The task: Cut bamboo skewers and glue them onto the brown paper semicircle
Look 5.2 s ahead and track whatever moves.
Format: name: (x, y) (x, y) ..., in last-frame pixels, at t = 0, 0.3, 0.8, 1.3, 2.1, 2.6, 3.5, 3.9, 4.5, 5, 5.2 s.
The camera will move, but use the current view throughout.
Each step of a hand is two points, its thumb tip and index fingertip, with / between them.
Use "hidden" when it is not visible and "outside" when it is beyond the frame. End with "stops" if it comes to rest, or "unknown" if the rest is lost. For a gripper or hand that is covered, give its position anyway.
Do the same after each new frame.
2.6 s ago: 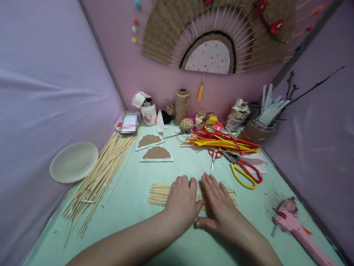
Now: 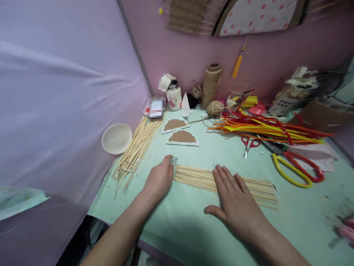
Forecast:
right hand: (205, 205)/(215, 169) (202, 205)/(212, 168) (194, 216)/(202, 170) (176, 204)/(183, 170) (176, 202)/(182, 169) (177, 207)/(186, 168) (186, 208)/(192, 171) (188, 208)/(189, 174) unknown

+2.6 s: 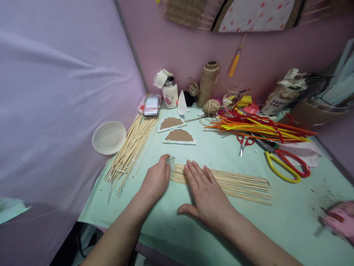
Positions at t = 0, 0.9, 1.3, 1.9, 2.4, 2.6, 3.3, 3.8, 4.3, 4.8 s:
left hand: (168, 163)/(168, 156) (168, 163)/(169, 156) (167, 163)/(168, 156) (167, 163)/(167, 155) (170, 163)/(170, 156) (171, 163)/(170, 156) (172, 163)/(171, 156) (168, 163)/(168, 155) (170, 163)/(171, 156) (164, 155)/(165, 149)
right hand: (175, 208)/(184, 167) (184, 208)/(190, 170) (186, 207)/(186, 173) unknown

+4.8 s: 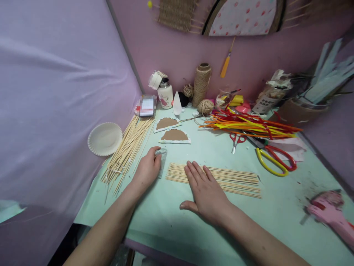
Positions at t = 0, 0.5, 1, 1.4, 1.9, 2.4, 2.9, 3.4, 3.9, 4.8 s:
clear plastic protractor: (162, 161) (175, 163) (161, 163) (161, 163) (161, 163) (161, 163) (161, 163) (160, 163) (216, 172) (218, 176)
left hand: (160, 155)/(161, 149) (171, 159)/(171, 151) (185, 176)/(180, 152) (195, 194)/(186, 161) (194, 192)/(188, 161) unknown
right hand: (179, 205)/(185, 167) (177, 204)/(185, 167) (178, 203)/(185, 167) (180, 199)/(185, 167) (193, 201)/(201, 166) (226, 198)/(238, 166) stops

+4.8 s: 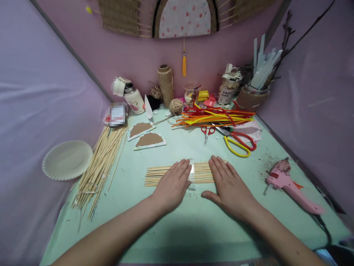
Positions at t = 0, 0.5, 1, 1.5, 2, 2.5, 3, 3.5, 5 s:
clear plastic protractor: (190, 173) (189, 170) (189, 168) (188, 166) stops
left hand: (189, 180)/(192, 166) (191, 182)/(193, 169) (190, 181)/(194, 169) (190, 182)/(194, 170) stops

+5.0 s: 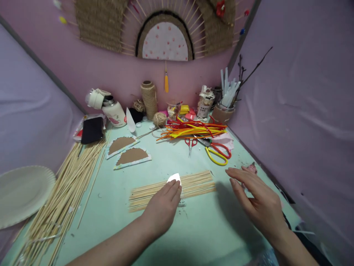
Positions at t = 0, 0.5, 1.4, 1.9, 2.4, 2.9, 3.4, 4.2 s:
bunch of red, yellow and orange pipe cleaners: (192, 131) (192, 131) (192, 131) (192, 131) (192, 131) (188, 129) (190, 129) (189, 110)
right hand: (233, 182)/(226, 174) (231, 130)/(226, 130) unknown

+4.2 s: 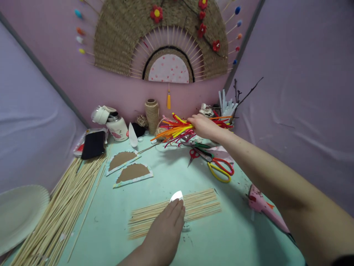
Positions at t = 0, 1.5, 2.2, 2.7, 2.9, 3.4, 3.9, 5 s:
bunch of red, yellow and orange pipe cleaners: (192, 129) (189, 151) stops
red pen: hidden hidden (203, 140) (213, 196) (214, 196) (208, 201) (203, 202) (203, 209)
right hand: (193, 127)/(188, 125) (176, 117)/(177, 111) (204, 142)/(203, 143) (201, 194)/(203, 197) (200, 195)/(199, 196) (195, 199)/(192, 199) (192, 199)/(189, 198) (192, 204)/(188, 202)

